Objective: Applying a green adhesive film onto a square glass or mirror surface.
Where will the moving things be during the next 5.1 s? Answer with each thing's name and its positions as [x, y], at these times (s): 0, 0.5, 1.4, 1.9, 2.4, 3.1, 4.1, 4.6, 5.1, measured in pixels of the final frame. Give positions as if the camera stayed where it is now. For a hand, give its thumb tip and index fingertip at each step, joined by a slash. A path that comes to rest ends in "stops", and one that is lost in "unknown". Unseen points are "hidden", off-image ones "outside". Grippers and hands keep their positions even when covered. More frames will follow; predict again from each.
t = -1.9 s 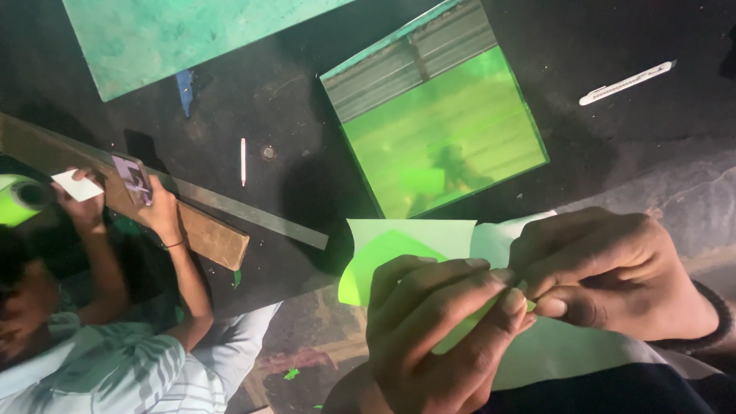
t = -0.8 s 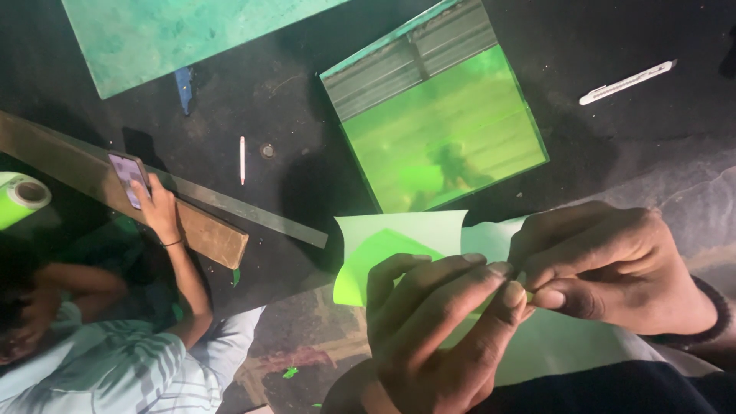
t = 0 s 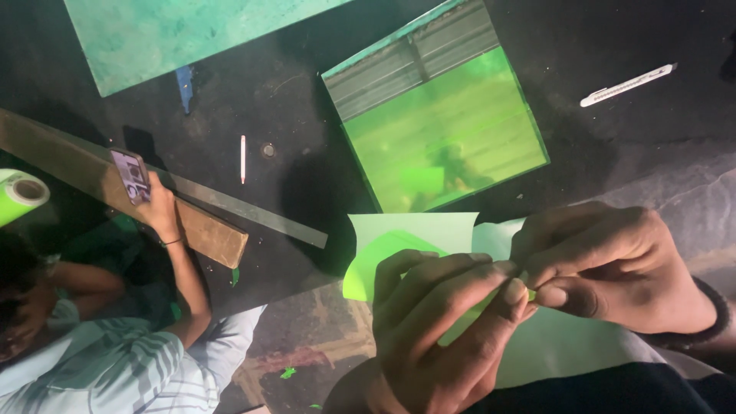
green translucent adhesive film: [398, 255] [392, 253] [551, 155] [345, 175] [289, 183] [416, 182] [417, 111] [417, 87] [417, 89]
white backing paper: [425, 232] [419, 230] [616, 189] [582, 125] hidden hidden hidden hidden hidden
left hand: [538, 305]/[532, 282] [532, 300]/[522, 279] [477, 246]/[475, 223] [266, 228]/[264, 225] [353, 215]/[345, 209] [461, 230]/[451, 224] [394, 99]/[447, 64] [353, 127]/[345, 118] [363, 133]/[350, 108]
right hand: [549, 305]/[522, 287] [544, 297]/[521, 285] [495, 237]/[492, 225] [679, 188]/[670, 169] unknown

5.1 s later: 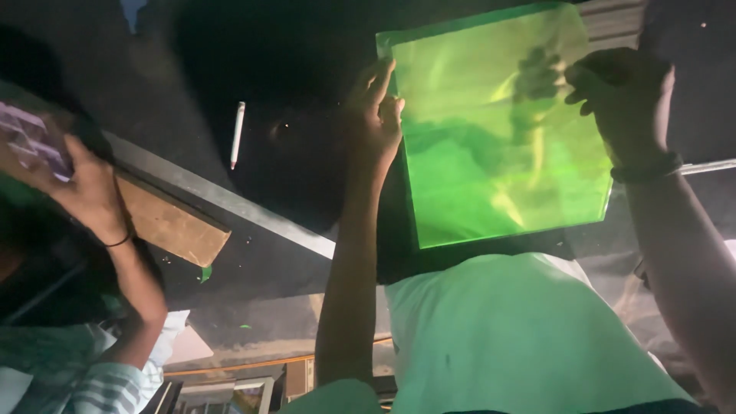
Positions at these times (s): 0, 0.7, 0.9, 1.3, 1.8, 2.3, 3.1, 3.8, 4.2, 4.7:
green translucent adhesive film: [485, 71] [487, 67] [488, 70] [490, 66] [485, 70] [486, 67] [470, 82] [443, 86] stops
left hand: [393, 97]/[392, 59] [410, 103]/[388, 57] [412, 100]/[389, 55] [401, 96]/[384, 50] [406, 98]/[389, 60] [407, 99]/[385, 61] [404, 73]/[416, 44] [460, 72]/[452, 25] [420, 107]/[364, 62] [468, 107]/[470, 71]
right hand: [574, 77]/[576, 75] [577, 73]/[581, 56] [585, 69]/[582, 52] [582, 77]/[583, 68] [582, 75]/[574, 66] [588, 73]/[587, 67] [451, 114]/[465, 35] [473, 99]/[506, 30] [464, 121]/[503, 50] [468, 110]/[488, 56]

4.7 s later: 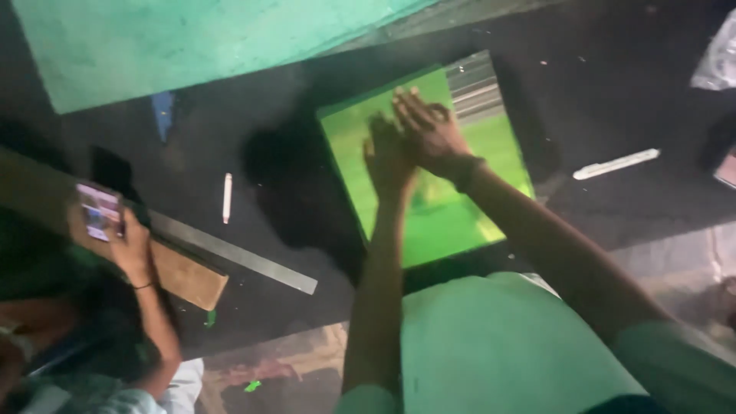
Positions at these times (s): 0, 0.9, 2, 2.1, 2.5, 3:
left hand: [402, 143]/[391, 115] [410, 202]/[378, 180] [400, 236]/[377, 215] [404, 228]/[381, 207] [366, 164]/[349, 140] [373, 143]/[355, 115]
right hand: [404, 145]/[401, 102] [451, 129]/[468, 92] [463, 202]/[482, 158] [444, 215]/[454, 174] [399, 174]/[404, 132] [374, 154]/[373, 109]

